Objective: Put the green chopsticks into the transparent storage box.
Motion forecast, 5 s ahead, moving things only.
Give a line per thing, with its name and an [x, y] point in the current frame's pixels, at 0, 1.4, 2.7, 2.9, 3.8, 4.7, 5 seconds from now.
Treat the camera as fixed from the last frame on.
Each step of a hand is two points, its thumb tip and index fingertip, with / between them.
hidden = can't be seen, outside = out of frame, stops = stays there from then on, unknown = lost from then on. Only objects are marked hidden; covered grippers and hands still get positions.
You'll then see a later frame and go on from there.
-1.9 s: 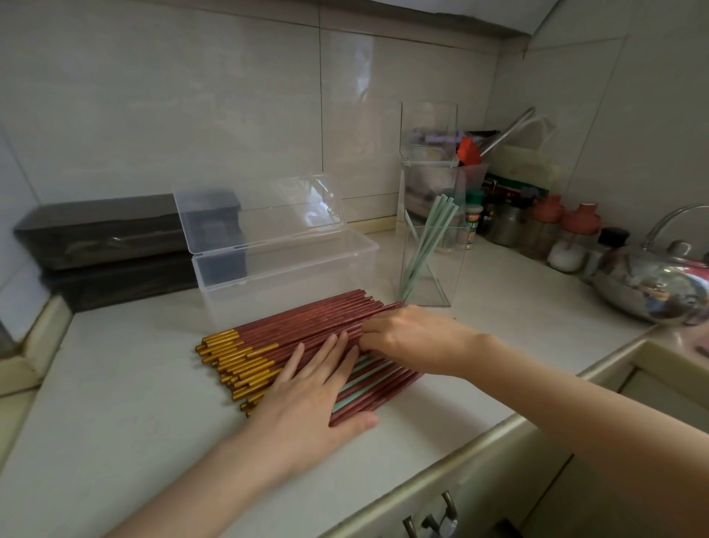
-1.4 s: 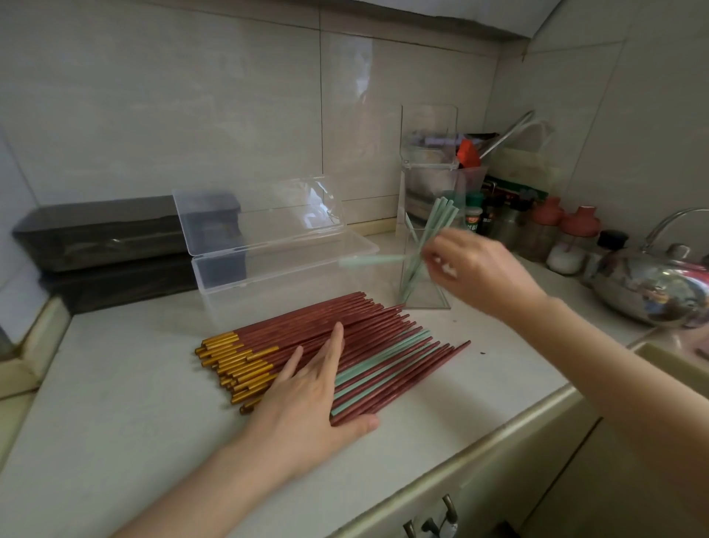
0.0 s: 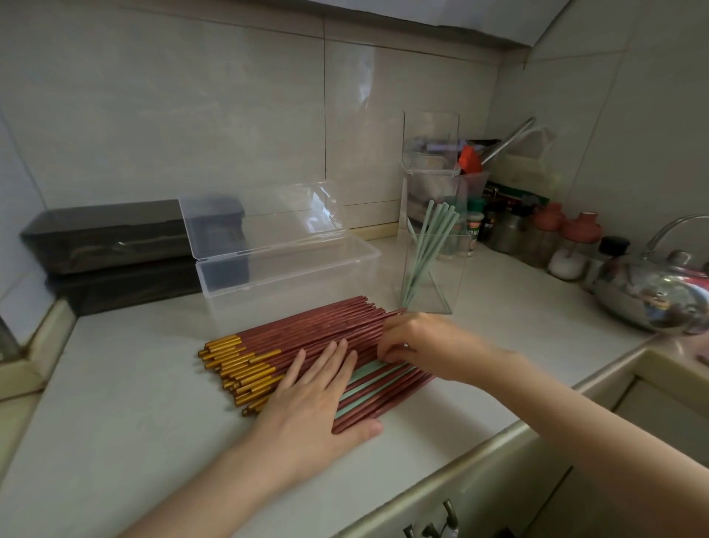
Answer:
green chopstick: [367, 369] [461, 155] hidden hidden hidden hidden hidden
green chopstick: hidden [369, 366] [374, 362] [363, 370] [457, 155] hidden hidden
green chopstick: hidden hidden hidden hidden [374, 358] [363, 370] [359, 370]
right hand: [384, 352]/[378, 357] [461, 159]/[461, 155] [395, 348]/[395, 350] [380, 360]/[378, 363] [440, 178]/[439, 182] [377, 358]/[369, 362] [372, 359]/[371, 360]

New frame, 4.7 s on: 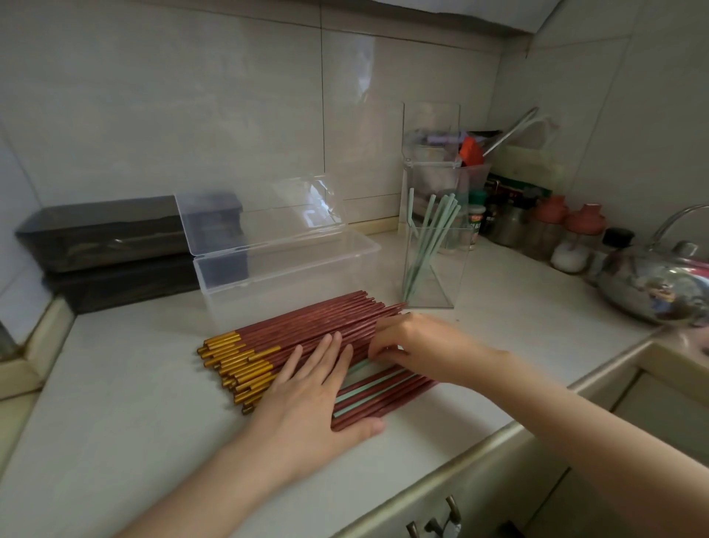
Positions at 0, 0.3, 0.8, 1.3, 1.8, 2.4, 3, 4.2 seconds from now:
green chopstick: [363, 366] [360, 367] [369, 362] [453, 157] [467, 156] hidden hidden hidden
green chopstick: hidden hidden hidden [365, 357] [365, 357] [365, 357] [349, 372] [436, 206]
right hand: [378, 354]/[370, 358] [372, 356]/[372, 356] [391, 348]/[384, 347] [457, 161]/[459, 152] [469, 159]/[474, 152] [368, 345]/[362, 346] [361, 361]/[358, 358] [443, 178]/[449, 175]

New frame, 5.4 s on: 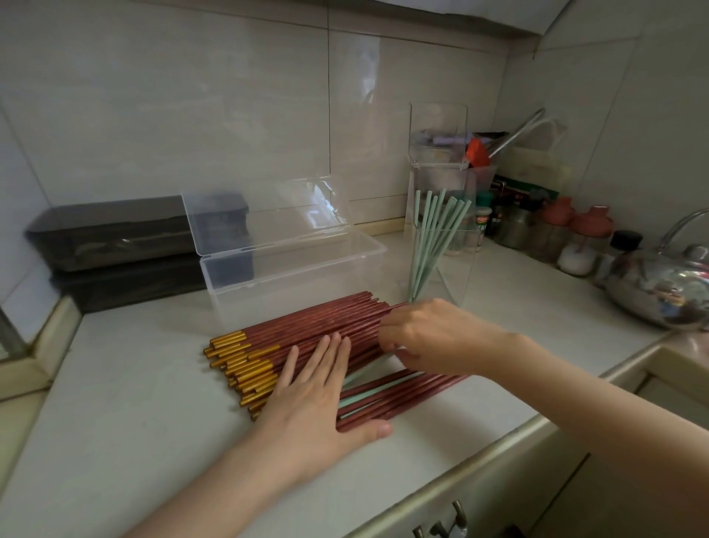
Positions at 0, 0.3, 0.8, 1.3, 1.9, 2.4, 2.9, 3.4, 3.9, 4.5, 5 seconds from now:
green chopstick: [371, 365] [402, 242] [450, 190] hidden hidden hidden hidden hidden hidden hidden hidden
green chopstick: [371, 392] [371, 392] [371, 392] [371, 392] [370, 390] [441, 197] [452, 191] hidden hidden hidden hidden
green chopstick: hidden hidden hidden hidden hidden [384, 379] [384, 379] [384, 379] [380, 381] [460, 154] hidden
left hand: [391, 422]/[349, 330] [395, 426]/[335, 317] [394, 424]/[346, 324] [390, 425]/[352, 333] [392, 423]/[360, 334] [392, 426]/[357, 336] [392, 426]/[358, 335] [390, 425]/[356, 335] [392, 426]/[375, 347] stops
right hand: [400, 347]/[396, 348] [439, 256]/[433, 254] [435, 203]/[443, 201] [398, 277]/[387, 272] [383, 372]/[376, 374] [440, 208]/[439, 201] [449, 183]/[453, 186] [396, 351]/[389, 351] [400, 362]/[400, 360] [457, 166]/[460, 157] [413, 269]/[405, 266]

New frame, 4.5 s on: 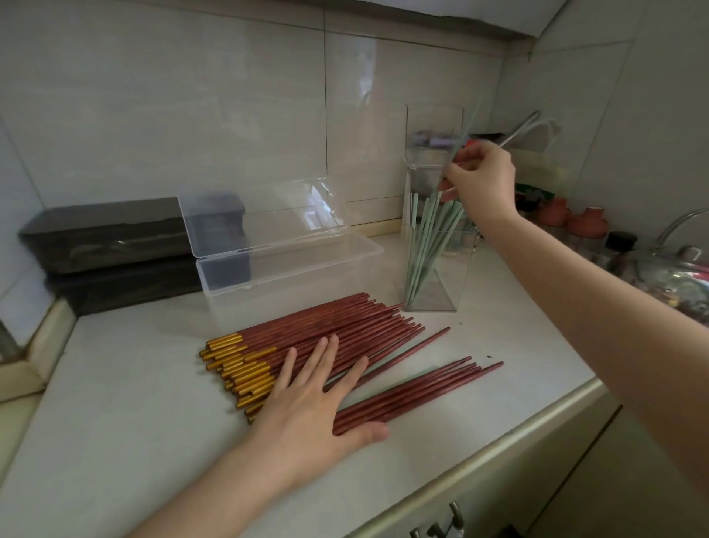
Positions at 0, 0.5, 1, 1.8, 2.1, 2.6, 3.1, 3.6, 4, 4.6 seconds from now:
green chopstick: [379, 392] [379, 392] [371, 396] [465, 166] [451, 180] hidden hidden hidden hidden hidden
green chopstick: hidden hidden hidden [395, 389] [395, 389] [395, 389] [379, 393] [463, 189] [435, 228] hidden
left hand: [389, 428]/[371, 348] [390, 433]/[370, 347] [390, 433]/[366, 344] [391, 433]/[356, 339] stops
right hand: [453, 168]/[456, 159] [410, 271]/[402, 268] [383, 380]/[373, 378] [450, 185]/[450, 182] [443, 197]/[446, 197] [409, 334]/[402, 333] [401, 375]/[392, 379] [455, 217]/[451, 202] [439, 209]/[442, 211] [379, 355]/[376, 358]

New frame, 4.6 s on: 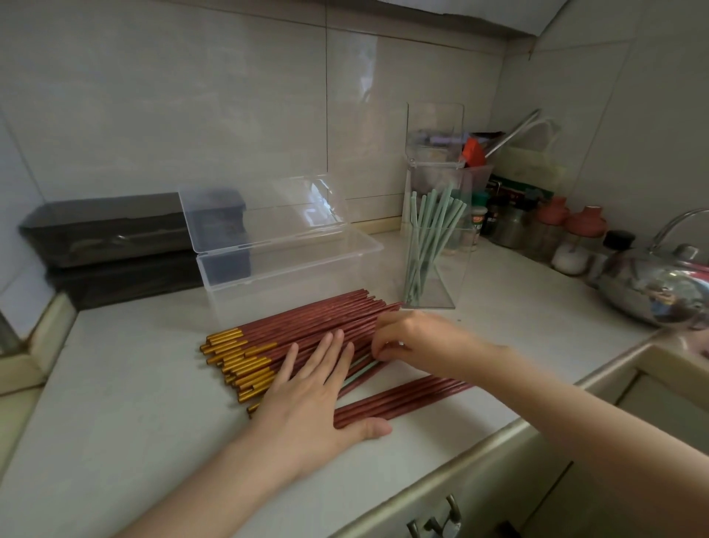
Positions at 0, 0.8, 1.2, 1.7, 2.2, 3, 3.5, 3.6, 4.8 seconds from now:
green chopstick: [363, 369] [377, 357] [460, 131] [441, 224] hidden hidden hidden hidden hidden
green chopstick: hidden hidden [377, 355] [377, 355] [355, 368] [406, 324] [451, 167] [445, 186] hidden
green chopstick: hidden hidden hidden hidden hidden hidden [367, 342] [367, 342] [340, 358]
right hand: [378, 350]/[375, 353] [413, 336]/[401, 337] [452, 161]/[453, 153] [448, 190]/[441, 182] [367, 357]/[363, 358] [415, 315]/[404, 318] [446, 180]/[447, 174] [443, 195]/[443, 194] [353, 348]/[352, 345]

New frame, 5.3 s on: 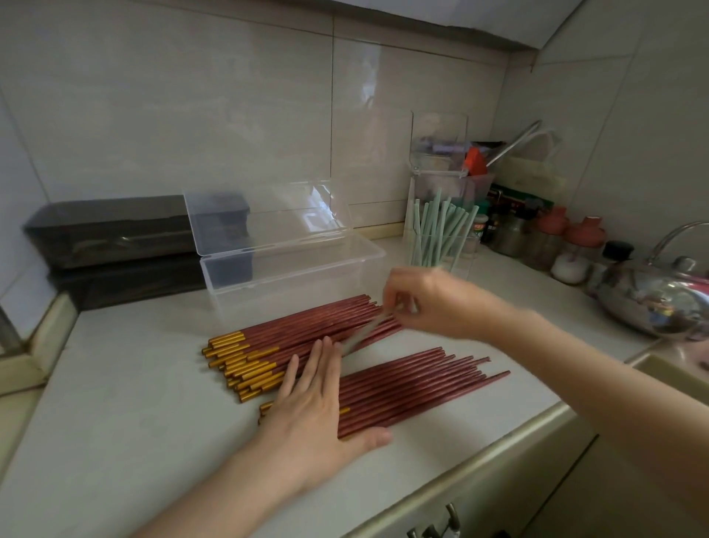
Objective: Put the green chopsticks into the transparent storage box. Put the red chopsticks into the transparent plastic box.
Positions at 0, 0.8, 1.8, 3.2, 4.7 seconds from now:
green chopstick: [371, 327] [444, 216] hidden hidden hidden
green chopstick: hidden hidden [342, 361] [430, 232] hidden
left hand: [393, 430]/[339, 332] [395, 428]/[354, 338] [391, 430]/[349, 348] [394, 433]/[343, 341] [277, 296]/[290, 277]
right hand: [397, 308]/[391, 310] [447, 209]/[446, 206] [359, 346]/[354, 350] [441, 212]/[441, 208] [365, 368]/[349, 327]

